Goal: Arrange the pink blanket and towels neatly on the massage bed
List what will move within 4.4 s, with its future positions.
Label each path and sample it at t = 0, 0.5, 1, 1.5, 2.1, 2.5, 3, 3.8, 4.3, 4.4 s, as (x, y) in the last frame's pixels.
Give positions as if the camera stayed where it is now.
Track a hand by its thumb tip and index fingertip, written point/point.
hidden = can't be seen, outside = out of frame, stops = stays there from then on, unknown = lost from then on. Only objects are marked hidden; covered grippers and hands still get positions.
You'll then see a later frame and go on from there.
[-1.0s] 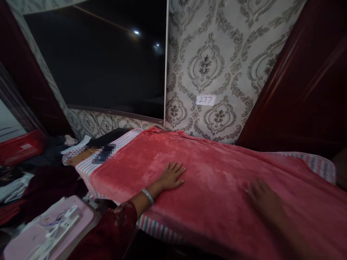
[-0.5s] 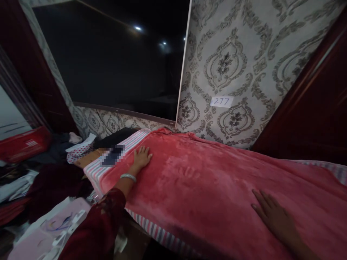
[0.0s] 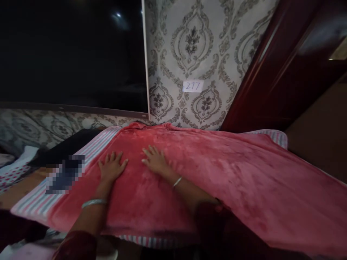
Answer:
left hand: (126, 159)/(121, 153) (127, 158)/(122, 152) (174, 153)/(168, 144) (182, 157)/(178, 148) (188, 161)/(182, 152) (144, 152)/(138, 147) (129, 154)/(124, 149) (129, 153)/(124, 148) (159, 155)/(156, 149) (183, 168)/(183, 158)
right hand: (142, 161)/(144, 150) (225, 163)/(225, 157) (207, 159)/(204, 149) (287, 163)/(286, 159) (210, 167)/(207, 157) (208, 170)/(204, 161) (200, 162)/(199, 156) (216, 163)/(218, 157) (236, 176)/(235, 166) (208, 176)/(208, 163)

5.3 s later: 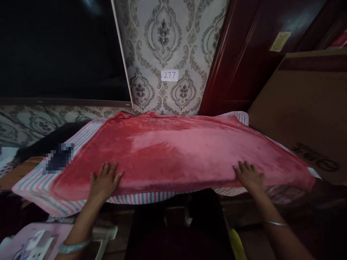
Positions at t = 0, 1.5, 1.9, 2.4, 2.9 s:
left hand: (118, 173)/(117, 163) (159, 145)/(158, 139) (121, 141)/(116, 138) (166, 151)/(169, 152) (138, 138)/(135, 134)
right hand: (235, 167)/(235, 161) (169, 145)/(168, 140) (169, 146)/(168, 140) (170, 145)/(168, 140) (165, 143)/(164, 137)

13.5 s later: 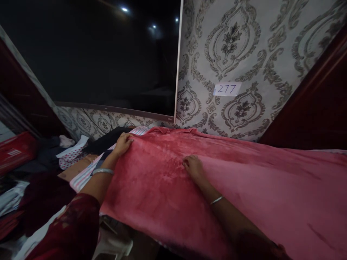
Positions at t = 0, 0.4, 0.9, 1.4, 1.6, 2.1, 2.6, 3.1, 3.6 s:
pink fleece blanket: (217, 194) (217, 193) (222, 195) (215, 192) (207, 186) (204, 187) (205, 190) (206, 189) (209, 191)
left hand: (132, 140)/(133, 139) (133, 144)/(136, 143) (137, 148)/(139, 146) (171, 153)/(171, 155) (169, 151)/(170, 153) (172, 153)/(170, 154) (171, 149)/(168, 152) stops
right hand: (185, 163)/(183, 162) (188, 162)/(185, 161) (199, 165)/(197, 166) (199, 162)/(198, 164) (199, 166)/(198, 163) (203, 159)/(202, 161) (227, 171)/(228, 163) (229, 168)/(228, 166) (235, 165)/(231, 168)

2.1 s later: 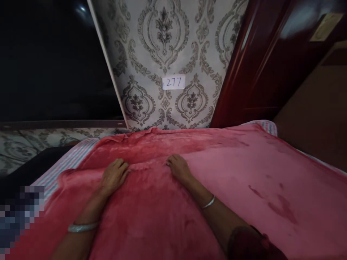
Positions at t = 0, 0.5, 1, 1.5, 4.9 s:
pink fleece blanket: (173, 191) (176, 193) (176, 191) (179, 192) (197, 190)
left hand: (130, 169)/(128, 170) (127, 164)/(125, 168) (126, 164)/(124, 168) (127, 165)/(125, 169) (59, 258)/(64, 244)
right hand: (166, 162)/(166, 164) (190, 167)/(189, 158) (191, 163)/(189, 161) (195, 159)/(192, 162) (161, 237)/(146, 223)

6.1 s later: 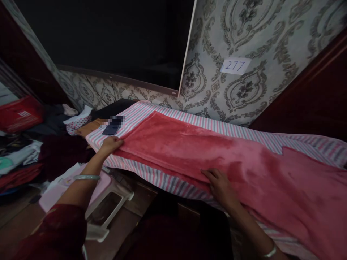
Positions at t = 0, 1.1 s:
pink fleece blanket: (228, 165) (218, 160)
right hand: (213, 180)/(201, 171) (214, 188)/(203, 182)

